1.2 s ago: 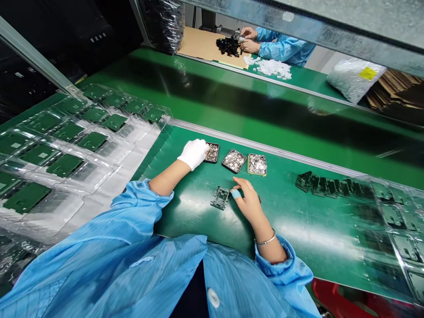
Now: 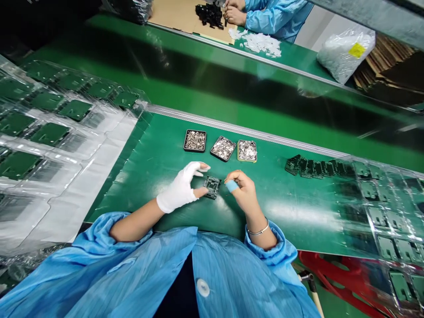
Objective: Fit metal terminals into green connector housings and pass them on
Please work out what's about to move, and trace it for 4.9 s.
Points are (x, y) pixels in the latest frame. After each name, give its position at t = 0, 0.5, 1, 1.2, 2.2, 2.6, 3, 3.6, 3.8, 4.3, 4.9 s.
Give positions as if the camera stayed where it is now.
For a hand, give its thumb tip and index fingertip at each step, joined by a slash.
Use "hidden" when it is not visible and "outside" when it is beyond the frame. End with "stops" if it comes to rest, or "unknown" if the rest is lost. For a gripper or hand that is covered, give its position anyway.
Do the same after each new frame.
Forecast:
left hand: (210, 190)/(210, 172) (211, 195)/(214, 179) (210, 193)/(215, 181) (209, 185)/(216, 177) (210, 187)/(209, 171) (202, 172)/(203, 162) (201, 168)/(203, 166) (215, 179)/(210, 184) (213, 181)/(210, 185) (212, 188)/(214, 174) (206, 183)/(208, 181)
right hand: (225, 182)/(225, 184) (218, 186)/(214, 187) (220, 187)/(215, 186) (219, 185)/(216, 185) (228, 151)/(223, 150) (229, 151)/(224, 150) (229, 151)/(226, 152) (212, 182)/(215, 180) (213, 186)/(215, 186) (220, 181)/(216, 183) (219, 186)/(210, 183)

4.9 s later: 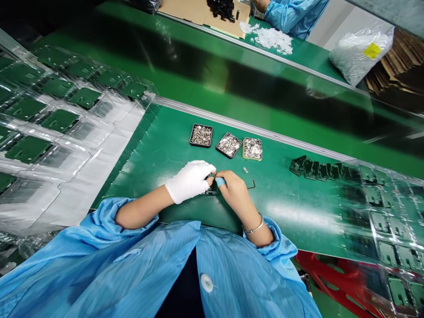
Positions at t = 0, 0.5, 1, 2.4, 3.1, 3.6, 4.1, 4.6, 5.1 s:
green connector housing: (212, 187) (212, 187) (223, 181) (219, 180) (217, 184) (216, 183) (217, 184) (217, 184) (278, 161)
L-shaped metal hex key: (251, 187) (251, 187) (237, 191) (250, 186) stops
small metal terminal: (245, 170) (245, 170) (245, 170) (245, 170) (218, 175) hidden hidden hidden hidden
left hand: (211, 179)/(212, 176) (211, 174)/(214, 171) (212, 189)/(218, 171) (215, 191)/(221, 169) (219, 179)/(215, 184) (213, 175)/(219, 173) (216, 173)/(217, 173) (203, 159)/(201, 154) (212, 168)/(210, 165)
right hand: (223, 182)/(214, 179) (226, 181)/(219, 177) (247, 193)/(237, 190) (225, 191)/(218, 189) (223, 178)/(217, 174) (224, 176)/(219, 176) (222, 176)/(220, 173) (216, 193)/(222, 171) (288, 155)/(286, 154)

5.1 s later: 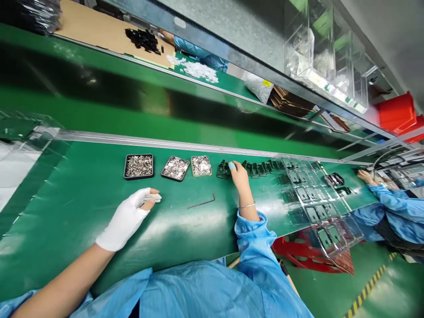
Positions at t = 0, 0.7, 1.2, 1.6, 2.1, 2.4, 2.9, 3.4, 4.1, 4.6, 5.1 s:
green connector housing: (13, 131) (13, 131) (2, 127) outside (133, 237) (153, 215) (145, 216) stops
left hand: (155, 198)/(154, 195) outside outside/(17, 122) outside (136, 210)/(150, 226) (136, 171)/(138, 176) (139, 167)/(138, 169) (136, 162)/(138, 167) (155, 190)/(155, 197) (159, 195)/(158, 199) (155, 189)/(157, 193)
right hand: (230, 163)/(231, 162) (216, 174)/(218, 160) (203, 186)/(203, 175) (199, 186)/(196, 176) (150, 247)/(138, 214) (157, 217)/(156, 197) (172, 200)/(171, 186) (176, 197)/(173, 185) (160, 196)/(160, 196) (162, 200)/(163, 197) (168, 204)/(159, 206)

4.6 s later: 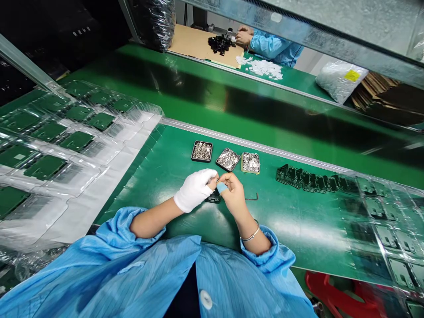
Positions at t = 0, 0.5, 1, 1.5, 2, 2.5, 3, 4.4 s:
left hand: (216, 179)/(214, 183) (215, 174)/(214, 178) (205, 151)/(207, 152) (221, 187)/(217, 193) (218, 193)/(215, 195) (214, 202)/(212, 177) (214, 198)/(217, 186) (219, 199)/(219, 183)
right hand: (218, 184)/(219, 182) (222, 190)/(215, 188) (231, 181)/(231, 178) (221, 187)/(224, 185) (217, 194)/(218, 196) (232, 188)/(231, 190) (222, 193)/(219, 194) (223, 191)/(220, 187)

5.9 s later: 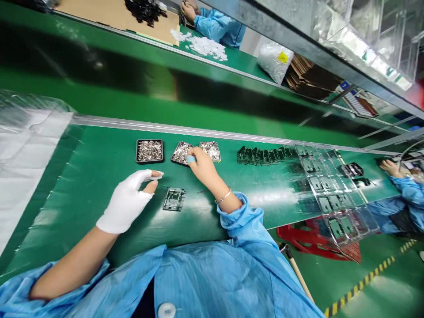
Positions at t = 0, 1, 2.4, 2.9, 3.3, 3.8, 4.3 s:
green connector housing: (174, 200) (172, 197) (170, 206) (179, 190) stops
L-shaped metal hex key: (201, 188) (201, 188) (201, 188) (201, 188) (179, 189) (181, 189) (203, 181)
left hand: (155, 180)/(159, 177) (173, 198)/(172, 180) (166, 194)/(168, 197) (173, 201)/(173, 181) (172, 201)/(175, 181) (173, 201)/(175, 181) (177, 202)/(172, 181)
right hand: (191, 157)/(185, 156) (182, 190)/(183, 192) (180, 198)/(171, 198) (207, 189)/(200, 189) (201, 189)/(192, 190) (199, 190)/(193, 192) (193, 185)/(193, 186)

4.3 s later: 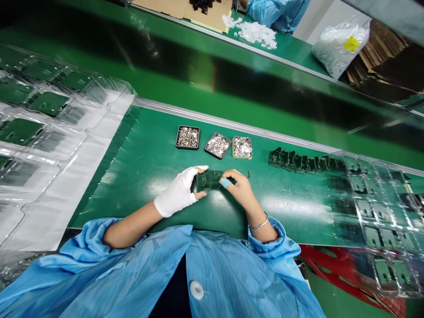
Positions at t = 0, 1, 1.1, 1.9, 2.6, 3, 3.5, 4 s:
left hand: (205, 192)/(204, 171) (206, 191)/(206, 168) (204, 184)/(204, 166) (206, 175)/(198, 190) (205, 177)/(208, 173) (205, 178)/(211, 174) (209, 174)/(209, 171) (197, 163)/(194, 157)
right hand: (222, 179)/(221, 180) (258, 152)/(255, 153) (256, 153)/(253, 154) (209, 189)/(197, 189) (217, 177)/(215, 178) (216, 177)/(213, 178) (215, 175)/(215, 172) (212, 193)/(216, 171)

